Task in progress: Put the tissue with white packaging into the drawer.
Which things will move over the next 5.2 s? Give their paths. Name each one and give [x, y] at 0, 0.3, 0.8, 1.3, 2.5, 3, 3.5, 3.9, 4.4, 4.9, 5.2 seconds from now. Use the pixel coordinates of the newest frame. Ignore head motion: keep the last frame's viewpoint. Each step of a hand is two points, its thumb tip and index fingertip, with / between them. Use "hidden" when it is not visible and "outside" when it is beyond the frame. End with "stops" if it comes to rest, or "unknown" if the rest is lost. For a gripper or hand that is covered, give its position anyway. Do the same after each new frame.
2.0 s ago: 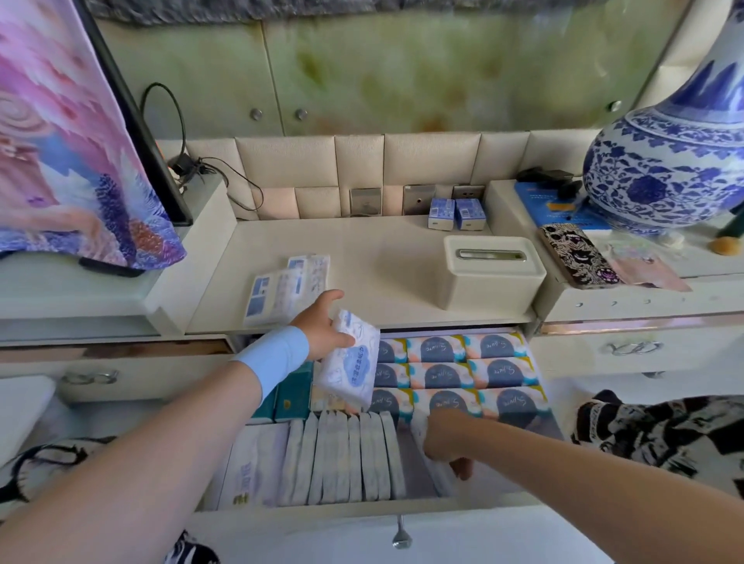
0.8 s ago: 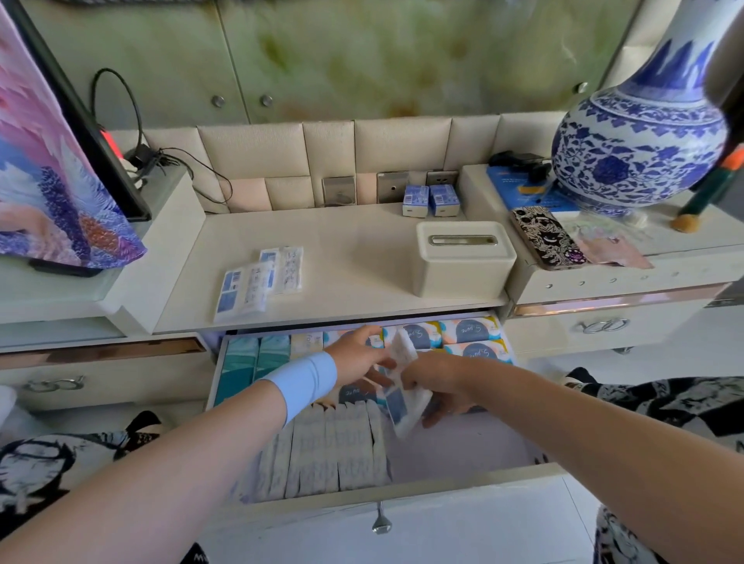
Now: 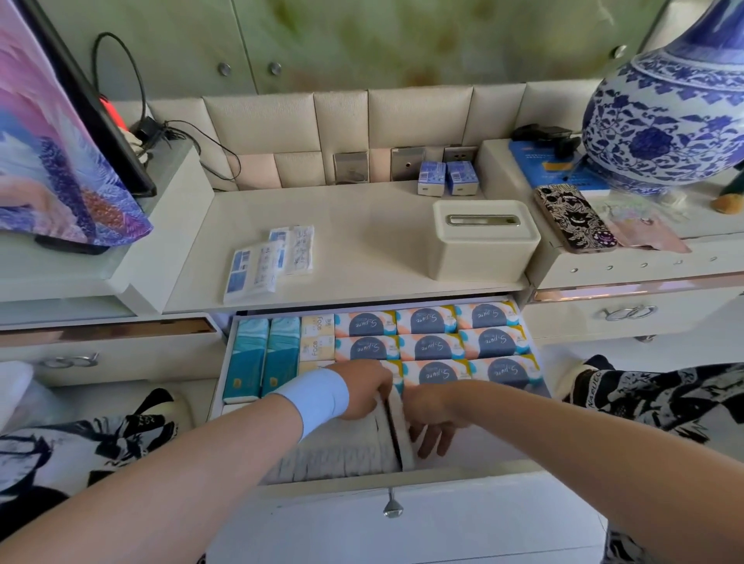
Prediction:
white tissue pack: [251, 273] [251, 273] [251, 273] [251, 273] [334, 268] [317, 309] [356, 341] [361, 355] [374, 359] [418, 353] [443, 386]
white tissue pack: [292, 249] [292, 249] [292, 249] [292, 249] [369, 269] [384, 284] [438, 357] [434, 420] [409, 430] [419, 439] [419, 439]
left hand: [372, 395]/[386, 391] [376, 409]/[393, 397] [370, 414]/[384, 397] [302, 299]/[306, 285] [328, 274]/[327, 274] [328, 296]/[327, 287] [354, 328]/[359, 306] [360, 340]/[369, 321] [371, 342]/[377, 320] [416, 338]/[385, 295] [421, 383]/[431, 362]
right hand: [406, 415]/[404, 423] [413, 419]/[394, 408] [400, 422]/[388, 418] [338, 298]/[329, 296] [373, 287]/[366, 271] [372, 308]/[412, 248] [435, 356]/[439, 349] [441, 415]/[445, 406] [417, 403]/[405, 409] [395, 342]/[406, 352] [410, 367]/[423, 377]

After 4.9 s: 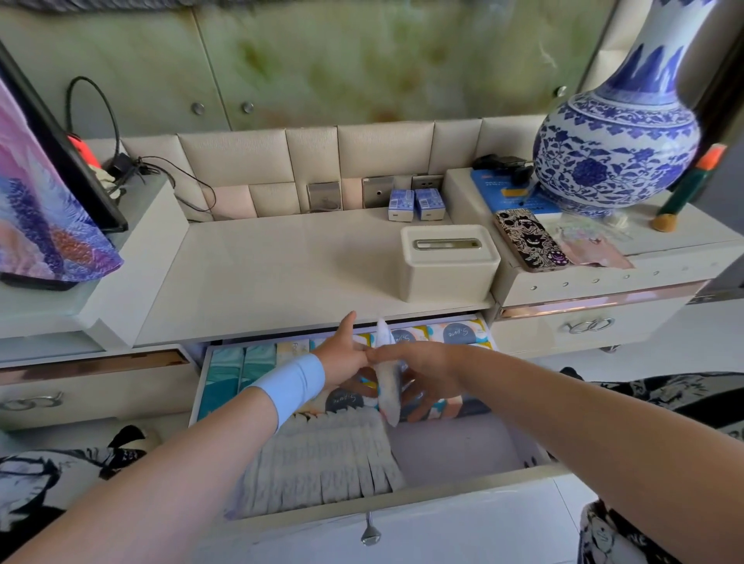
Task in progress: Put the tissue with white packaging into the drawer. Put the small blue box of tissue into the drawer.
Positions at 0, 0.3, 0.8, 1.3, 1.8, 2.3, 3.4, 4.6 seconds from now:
white tissue pack: [387, 374] [412, 405] [427, 444] [390, 450] [378, 451] [378, 451] hidden hidden
small blue tissue box: [401, 205] [401, 205] [401, 205] [401, 205] [401, 205] [401, 205] [397, 200] [311, 286]
small blue tissue box: [430, 203] [430, 203] [430, 203] [430, 203] [430, 203] [430, 203] [420, 199] [339, 279]
left hand: [386, 360]/[357, 318] [393, 404]/[403, 382] [381, 460]/[387, 437] [371, 469]/[369, 397] [362, 469]/[362, 402] [367, 380]/[364, 352] [402, 224]/[399, 197] [330, 309]/[320, 290]
right hand: [365, 364]/[379, 374] [382, 388]/[396, 397] [421, 442]/[427, 425] [399, 459]/[392, 469] [374, 452]/[364, 445] [384, 359]/[385, 360] [420, 216]/[420, 198] [352, 310]/[330, 288]

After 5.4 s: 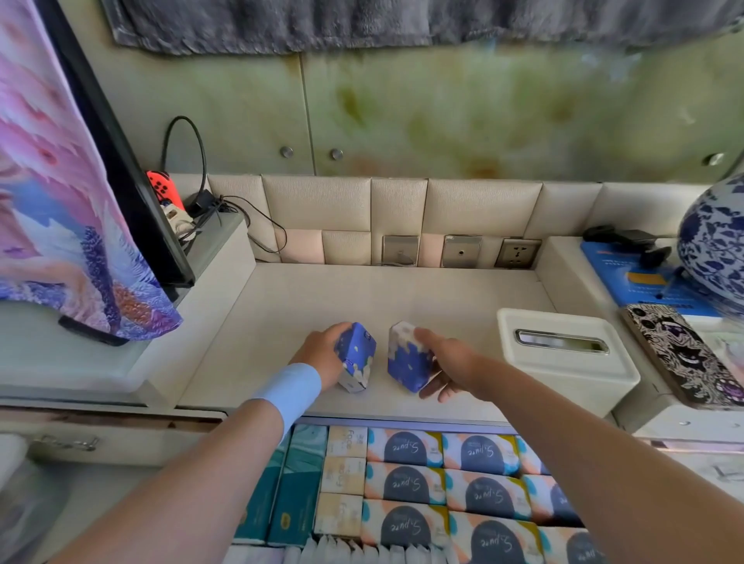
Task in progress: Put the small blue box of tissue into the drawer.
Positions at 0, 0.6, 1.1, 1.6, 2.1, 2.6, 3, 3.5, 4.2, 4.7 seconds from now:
small blue tissue box: [355, 356] [369, 363] [396, 384] [438, 484] outside [450, 551] [462, 522] [502, 531] outside outside
small blue tissue box: [409, 358] [409, 377] [433, 403] [483, 527] outside outside outside outside stops
left hand: [335, 349]/[349, 318] [370, 357]/[361, 342] [405, 394]/[397, 357] [437, 501]/[444, 404] [443, 500]/[441, 513] [452, 514]/[448, 500] [451, 550]/[461, 467] [499, 546]/[483, 464] outside outside
right hand: [417, 336]/[415, 369] [413, 387]/[415, 358] [444, 410]/[432, 378] [482, 487]/[451, 457] outside/[515, 559] outside outside/[468, 562] [512, 477]/[495, 489] outside outside

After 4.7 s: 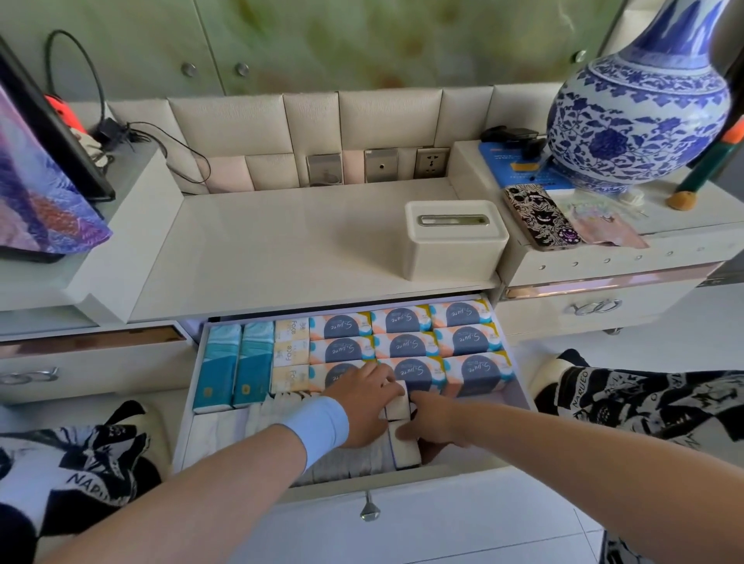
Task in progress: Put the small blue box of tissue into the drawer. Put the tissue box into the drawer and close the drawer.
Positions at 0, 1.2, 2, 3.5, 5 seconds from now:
cream plastic tissue box: [453, 238] [454, 237] [444, 314] [467, 423] [443, 317]
white drawer with metal knob: [358, 402] [358, 402] [358, 402] [358, 402] [355, 346]
left hand: [393, 418]/[405, 384] [423, 263]/[412, 213] [396, 353]/[389, 342] [431, 449]/[430, 402] [320, 349]/[314, 357]
right hand: [395, 436]/[399, 419] [465, 276]/[449, 218] [467, 341]/[442, 300] [476, 430]/[461, 415] [421, 352]/[415, 354]

